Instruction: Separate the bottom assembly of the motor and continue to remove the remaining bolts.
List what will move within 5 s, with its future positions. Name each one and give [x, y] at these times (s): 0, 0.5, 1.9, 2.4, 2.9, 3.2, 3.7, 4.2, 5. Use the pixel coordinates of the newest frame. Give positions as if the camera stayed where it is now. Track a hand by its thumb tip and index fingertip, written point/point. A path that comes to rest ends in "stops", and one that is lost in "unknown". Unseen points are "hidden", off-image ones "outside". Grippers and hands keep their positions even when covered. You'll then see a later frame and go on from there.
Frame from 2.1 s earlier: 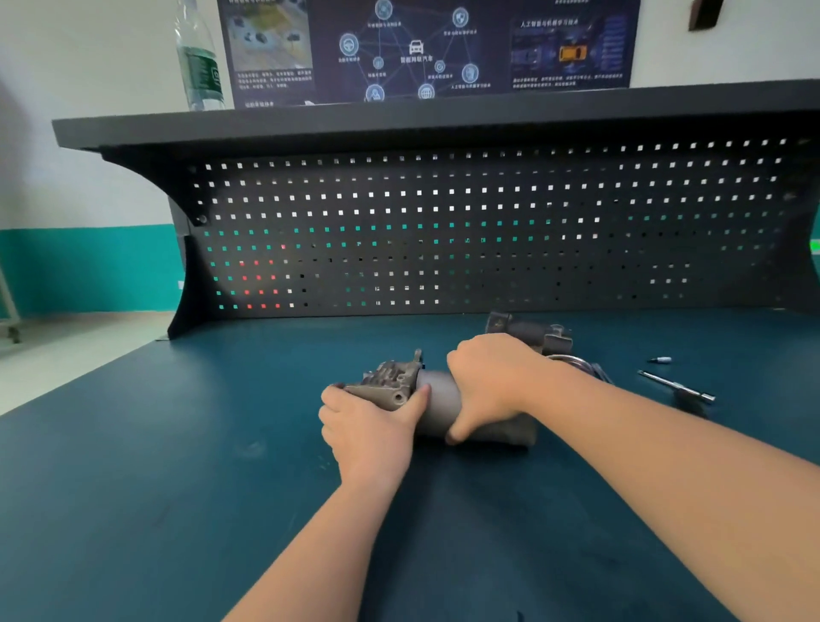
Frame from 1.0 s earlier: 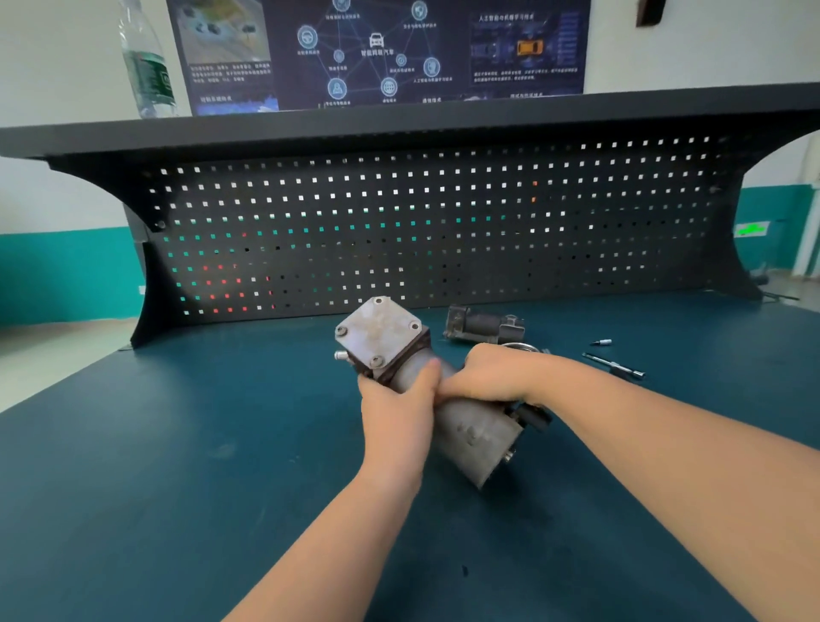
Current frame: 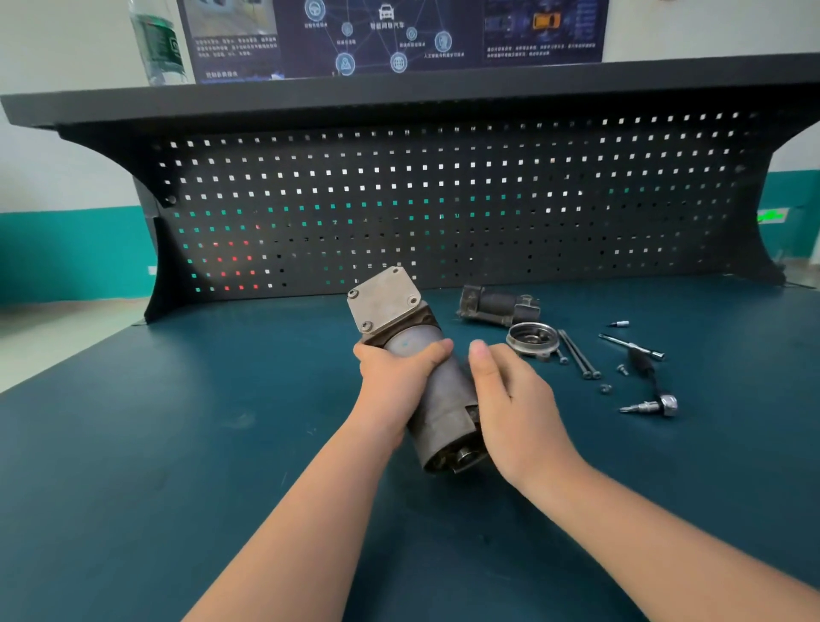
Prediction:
grey motor with square-plated housing: [420, 375] [420, 382] [481, 382] [431, 385] [419, 383] stops
black-handled ratchet wrench: [651, 381] [651, 381] [651, 381] [651, 381] [651, 381] [651, 381] [678, 371] [607, 323] [557, 352]
short metal bolt: [366, 326] [385, 309] [500, 316] [469, 348] [463, 372] stops
left hand: [454, 337]/[395, 341] [459, 350]/[410, 332] [524, 400]/[494, 360] [459, 419]/[444, 321] [444, 401]/[438, 323] [451, 390]/[431, 327] [455, 339]/[467, 326] [521, 381]/[538, 379] [484, 383]/[505, 382]
right hand: [476, 343]/[466, 382] [459, 328]/[483, 315] [537, 316]/[525, 319] [494, 356]/[502, 344] [502, 382]/[505, 363] [629, 379]/[640, 379] [651, 372]/[661, 385] [546, 305]/[555, 341] [522, 328]/[525, 350]

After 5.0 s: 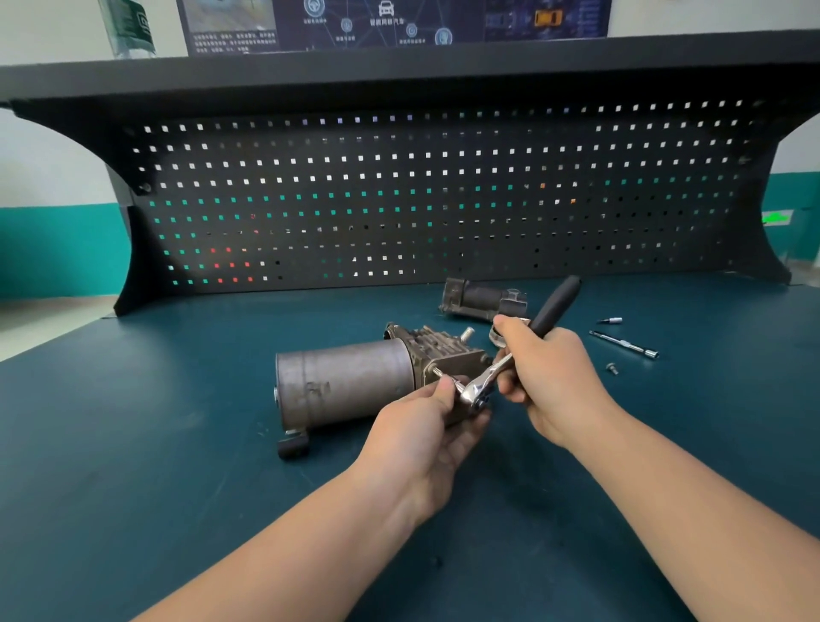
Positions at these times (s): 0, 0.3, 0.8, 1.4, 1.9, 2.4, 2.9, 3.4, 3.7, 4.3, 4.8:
grey motor with square-plated housing: [379, 382] [379, 382] [379, 382] [379, 382] [379, 382] [379, 382] [379, 382] [379, 382] [383, 381] [362, 399] [373, 390]
black-handled ratchet wrench: [523, 342] [521, 370] [516, 396] [486, 322] [507, 398] [497, 390] [510, 390] [491, 341] [530, 340] [601, 318] [565, 339]
left hand: [452, 380]/[475, 380] [458, 376]/[479, 386] [458, 376]/[467, 390] [454, 363]/[473, 375] [468, 372]/[478, 391] [470, 370]/[480, 385] [469, 374]/[478, 389] [469, 374]/[482, 384] [440, 359]/[422, 298] [477, 364]/[458, 364] [483, 369]/[491, 378]
right hand: [497, 320]/[499, 345] [502, 347]/[507, 363] [512, 365]/[507, 385] [482, 307]/[485, 316] [511, 371]/[508, 374] [506, 362]/[503, 366] [510, 370]/[509, 370] [480, 305]/[493, 316] [531, 293]/[533, 322] [524, 301]/[525, 313] [519, 329]/[516, 333]

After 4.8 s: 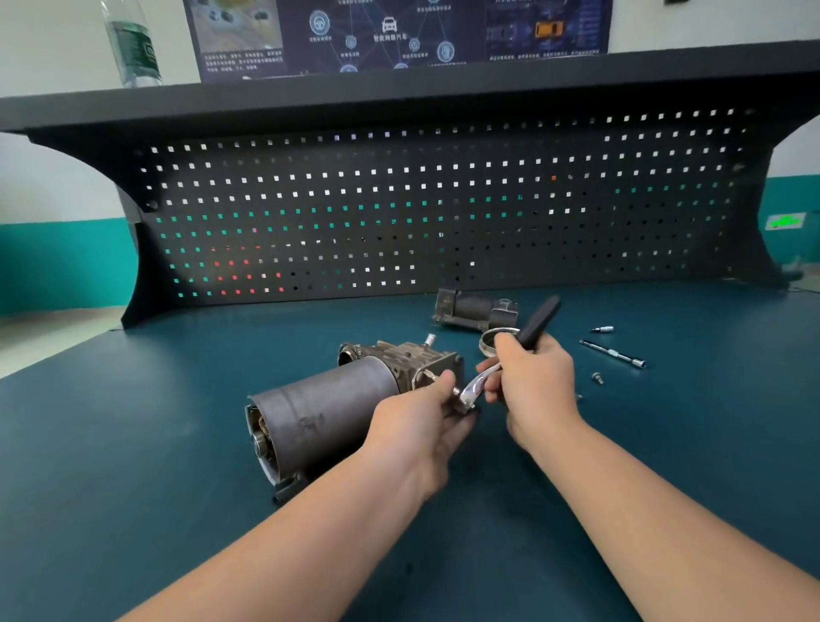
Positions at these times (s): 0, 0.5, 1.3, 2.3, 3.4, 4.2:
black-handled ratchet wrench: [510, 353] [507, 352] [496, 337] [495, 342] [501, 388] [455, 314]
right hand: [499, 340]/[495, 344] [495, 334]/[491, 341] [483, 318]/[479, 329] [484, 317]/[488, 330] [494, 369]/[491, 366] [442, 310]/[437, 275]

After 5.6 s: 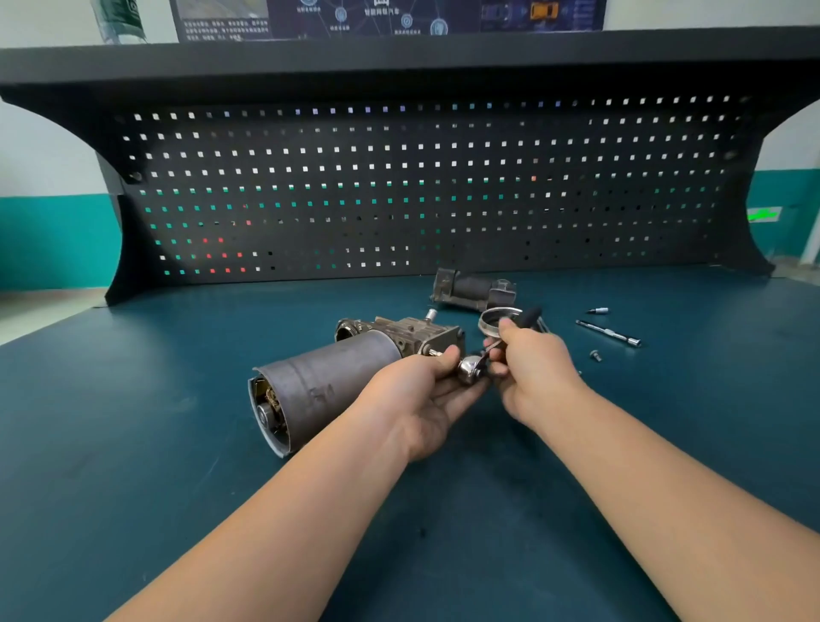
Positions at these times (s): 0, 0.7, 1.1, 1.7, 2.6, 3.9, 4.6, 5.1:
black-handled ratchet wrench: [502, 340] [493, 292] [503, 338] [504, 339] [503, 313] [506, 316] [435, 308] [459, 285]
right hand: [502, 318]/[496, 326] [479, 275]/[484, 281] [504, 313]/[499, 322] [501, 316]/[498, 325] [500, 294]/[494, 313] [499, 292]/[495, 306] [420, 313]/[444, 315] [440, 288]/[458, 299]

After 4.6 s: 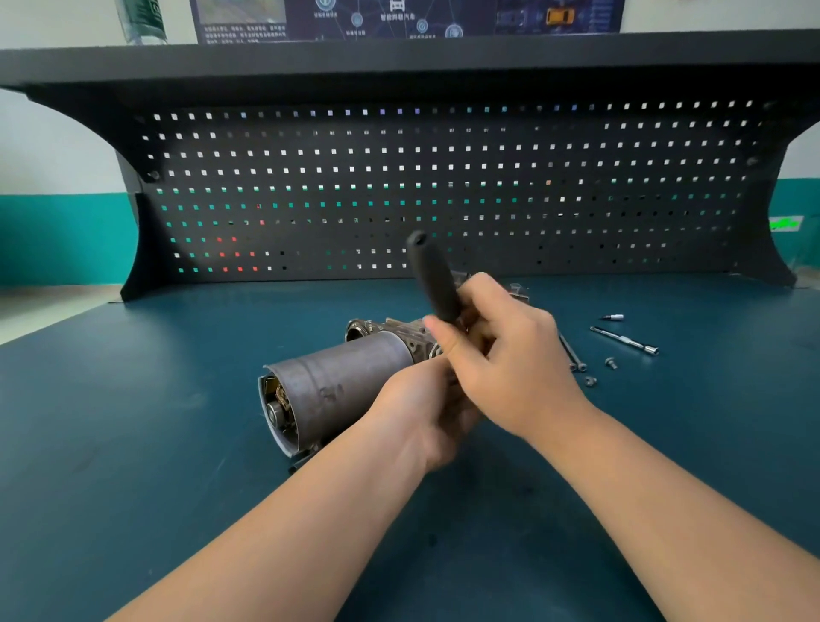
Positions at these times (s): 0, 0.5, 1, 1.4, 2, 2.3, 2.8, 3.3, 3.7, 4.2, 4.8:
black-handled ratchet wrench: [448, 310] [473, 287] [514, 305] [515, 360] [518, 355] [478, 295] [495, 297] [476, 300] [520, 309] [520, 349] [521, 321]
left hand: [475, 355]/[491, 350] [481, 351]/[498, 361] [479, 350]/[495, 362] [476, 354]/[492, 367] [478, 357]/[491, 367] [478, 357]/[496, 360] [477, 349]/[493, 361] [482, 349]/[499, 360] [482, 352]/[496, 368] stops
right hand: [433, 315]/[457, 318] [454, 290]/[472, 302] [501, 282]/[504, 300] [512, 335]/[512, 340] [515, 330]/[511, 336] [458, 294]/[469, 310] [474, 288]/[482, 307] [455, 303]/[468, 313] [506, 291]/[505, 308] [511, 330]/[513, 334] [513, 298]/[512, 315]

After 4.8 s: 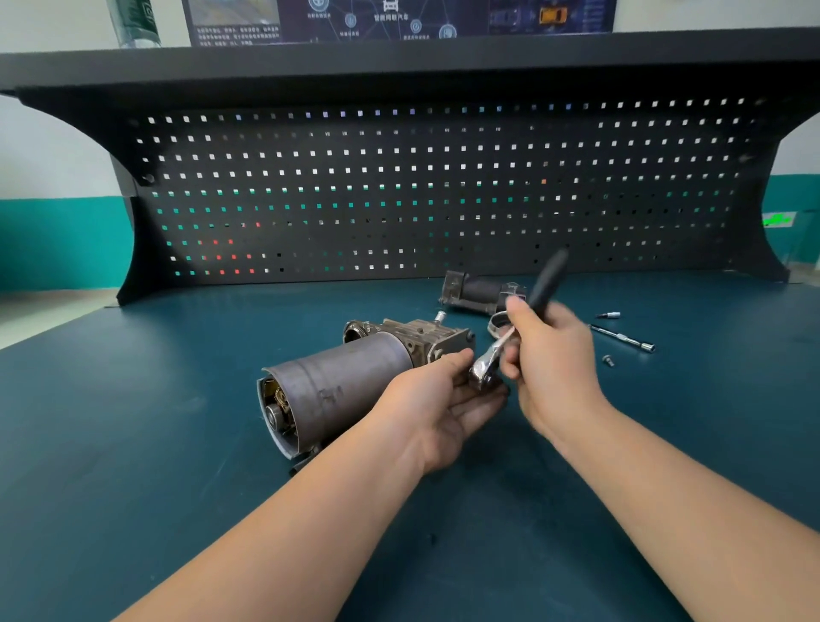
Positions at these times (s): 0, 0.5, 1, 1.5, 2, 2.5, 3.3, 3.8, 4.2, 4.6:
black-handled ratchet wrench: [519, 319] [515, 365] [511, 367] [519, 344] [510, 310] [465, 307] [527, 331] [553, 310] [503, 332] [643, 345]
short metal bolt: [439, 354] [440, 355] [440, 355] [441, 357] [440, 356] [436, 357] [451, 364] [453, 350] [473, 336] hidden
left hand: [480, 355]/[494, 364] [480, 358]/[489, 369] [479, 363]/[489, 372] [478, 363]/[490, 374] [477, 361]/[491, 368] [470, 368]/[483, 363] [462, 356]/[482, 370] [459, 347]/[488, 361] [465, 335]/[497, 339] [458, 342]/[438, 309]
right hand: [510, 297]/[510, 314] [508, 339]/[512, 341] [509, 352]/[513, 346] [514, 323]/[513, 328] [496, 291]/[495, 311] [443, 313]/[460, 327] [517, 310]/[513, 329] [504, 287]/[517, 294] [457, 353]/[457, 337] [605, 345]/[614, 345]

